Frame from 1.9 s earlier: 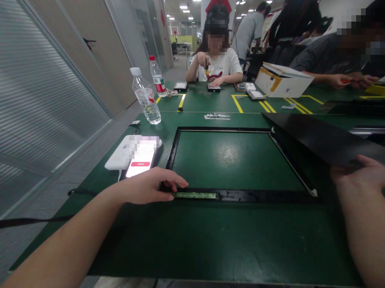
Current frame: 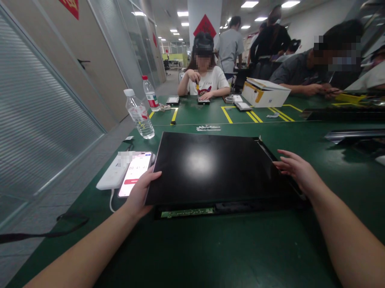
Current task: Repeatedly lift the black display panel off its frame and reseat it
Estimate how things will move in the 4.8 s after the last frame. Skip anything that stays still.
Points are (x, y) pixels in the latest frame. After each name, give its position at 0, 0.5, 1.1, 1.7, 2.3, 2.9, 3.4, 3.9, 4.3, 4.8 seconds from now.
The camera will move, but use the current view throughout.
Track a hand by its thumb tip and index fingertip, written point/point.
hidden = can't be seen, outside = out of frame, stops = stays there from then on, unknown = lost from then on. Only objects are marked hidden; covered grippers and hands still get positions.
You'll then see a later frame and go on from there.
black display panel: (215, 166) (220, 168) (220, 168) (223, 168) stops
left hand: (166, 172)/(170, 160) (169, 173)/(172, 162) (172, 173)/(170, 164) (172, 174)/(173, 162) (173, 175)/(172, 162) (175, 176)/(172, 163) stops
right hand: (278, 157)/(276, 152) (278, 158)/(276, 156) (281, 158)/(278, 157) (279, 159)/(277, 158) (280, 159)/(277, 160) (280, 160)/(277, 162) (279, 161)/(277, 162) (278, 163)/(277, 164) stops

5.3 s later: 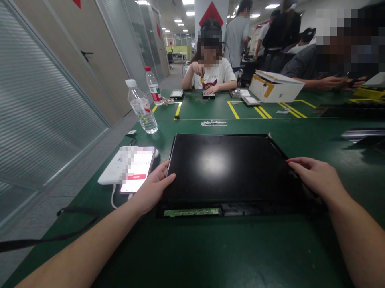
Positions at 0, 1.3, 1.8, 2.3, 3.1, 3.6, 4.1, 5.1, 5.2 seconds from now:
left hand: (181, 175)/(179, 160) (181, 176)/(177, 159) (177, 175)/(175, 159) (177, 179)/(175, 166) (177, 180)/(176, 167) (177, 180)/(177, 166) (177, 181)/(177, 165) (173, 203)/(180, 182) (173, 204)/(181, 183)
right hand: (291, 163)/(287, 166) (288, 168)/(283, 165) (290, 170)/(284, 165) (291, 170)/(284, 165) (297, 174)/(286, 165) (297, 174)/(285, 165) (297, 174)/(287, 165) (293, 171)/(286, 166) (295, 171)/(287, 167)

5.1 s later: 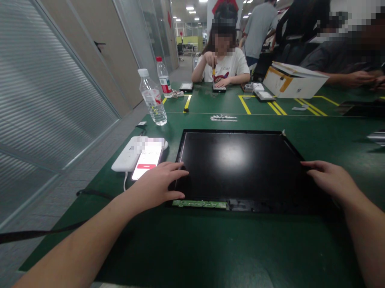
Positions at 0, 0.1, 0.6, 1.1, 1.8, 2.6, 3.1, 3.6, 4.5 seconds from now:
left hand: (182, 194)/(188, 173) (181, 194)/(189, 175) (181, 193)/(191, 181) (181, 172)/(187, 161) (174, 170)/(187, 164) (173, 171)/(186, 168) (175, 171)/(188, 167) (173, 169)/(187, 162) (178, 160)/(182, 152)

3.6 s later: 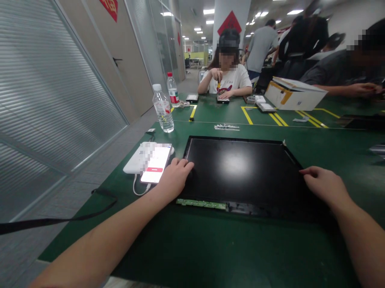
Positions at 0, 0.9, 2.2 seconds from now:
left hand: (178, 173)/(192, 167) (183, 165)/(187, 158) (194, 164)/(189, 153)

